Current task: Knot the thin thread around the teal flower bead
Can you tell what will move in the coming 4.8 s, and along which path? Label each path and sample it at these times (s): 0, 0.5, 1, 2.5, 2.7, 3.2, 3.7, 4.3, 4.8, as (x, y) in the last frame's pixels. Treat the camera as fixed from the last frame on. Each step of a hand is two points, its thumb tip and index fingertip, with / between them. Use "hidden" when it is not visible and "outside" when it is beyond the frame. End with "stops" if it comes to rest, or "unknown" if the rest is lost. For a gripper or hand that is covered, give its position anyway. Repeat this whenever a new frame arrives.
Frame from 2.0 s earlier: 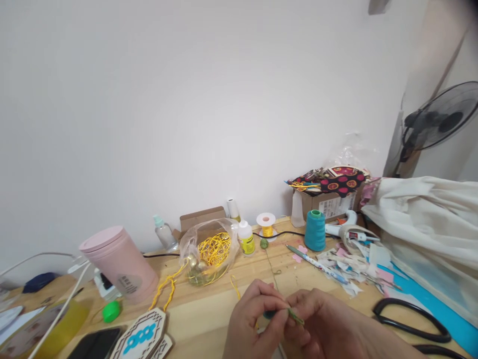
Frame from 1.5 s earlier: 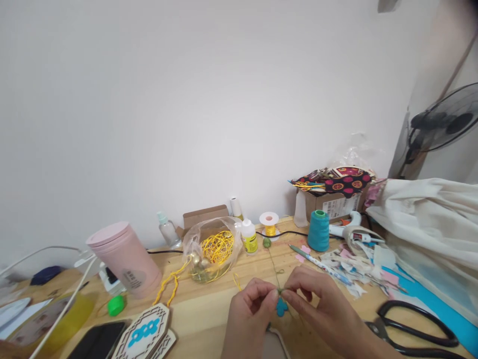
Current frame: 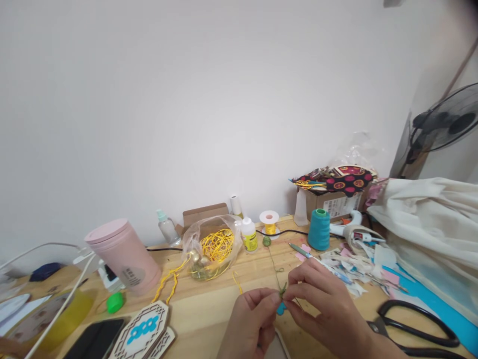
left hand: (281, 293)/(276, 306) (280, 293)/(278, 302) (286, 295)/(281, 311) (289, 298)/(287, 306) (288, 297)/(287, 306) (288, 303)/(285, 306) (288, 301)/(286, 309) (288, 297)/(287, 308) (286, 296)/(284, 305)

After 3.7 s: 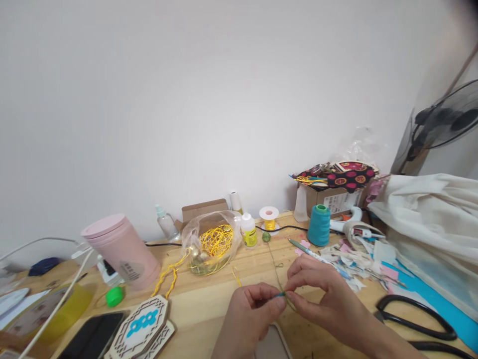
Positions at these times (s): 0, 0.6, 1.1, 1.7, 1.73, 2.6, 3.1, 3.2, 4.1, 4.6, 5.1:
thin green thread: (285, 293) (283, 291) (283, 290) (281, 291) (281, 290) (281, 287) (280, 286) (281, 286) (280, 284) (282, 289) (283, 292)
left hand: (288, 296)/(286, 304) (287, 292)/(286, 303) (286, 292)/(284, 300) (285, 290)/(283, 299) (285, 290)/(283, 299) (279, 287)/(276, 299) (279, 287)/(279, 294) (279, 287)/(280, 295) (284, 288)/(285, 297) (286, 289)/(286, 302) (284, 290)/(279, 305)

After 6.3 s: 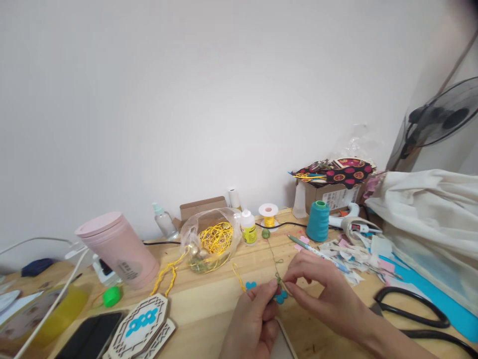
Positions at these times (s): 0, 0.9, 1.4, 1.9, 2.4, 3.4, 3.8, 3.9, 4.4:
left hand: (280, 279)/(279, 289) (282, 280)/(283, 296) (285, 287)/(281, 295) (284, 286)/(283, 291) (290, 286)/(289, 292) (286, 285)/(287, 296) (284, 280)/(282, 296) (284, 281)/(283, 295) (285, 283)/(286, 294)

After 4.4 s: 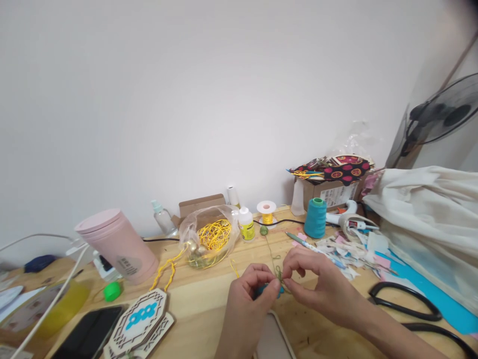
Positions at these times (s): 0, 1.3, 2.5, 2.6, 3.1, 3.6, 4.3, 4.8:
teal flower bead: (267, 289) (282, 290) stops
right hand: (292, 279)/(288, 286) (288, 271)/(284, 277) (291, 267)/(287, 274) (290, 268)/(287, 278) (287, 275)/(281, 281) (286, 270)/(281, 278) (291, 261)/(283, 268) (283, 265)/(285, 281)

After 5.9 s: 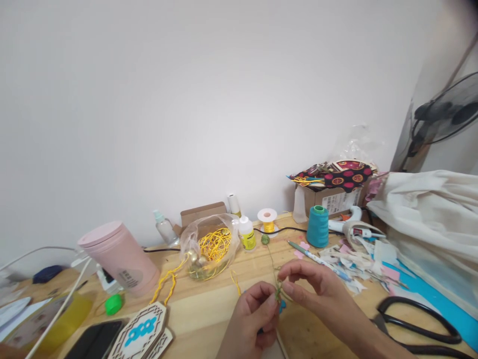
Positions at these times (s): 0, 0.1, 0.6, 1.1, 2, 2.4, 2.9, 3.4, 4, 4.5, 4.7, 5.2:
teal flower bead: (282, 306) (282, 306) (283, 306) (280, 305) (279, 307) (272, 298) (269, 300) stops
right hand: (283, 281)/(280, 279) (283, 284)/(280, 279) (283, 283)/(280, 277) (289, 291)/(281, 290) (289, 286)/(284, 287) (289, 289)/(286, 290) (289, 289)/(286, 291) (288, 290)/(285, 291) (289, 291)/(285, 298) stops

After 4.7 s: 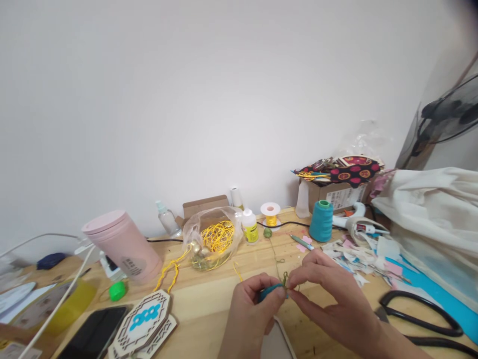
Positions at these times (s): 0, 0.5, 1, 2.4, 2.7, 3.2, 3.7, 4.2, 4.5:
left hand: (289, 285)/(283, 295) (289, 285)/(284, 292) (289, 285)/(285, 294) (288, 292)/(288, 298) (288, 293)/(290, 299) (289, 295)/(287, 297) (288, 295)/(287, 296) (286, 290)/(286, 283) (284, 291)/(291, 291)
right hand: (295, 284)/(291, 287) (296, 282)/(292, 288) (297, 278)/(298, 287) (293, 288)/(292, 297) (295, 292)/(296, 299) (292, 291)/(292, 299) (289, 291)/(291, 298) (291, 289)/(298, 298) (291, 290)/(298, 298)

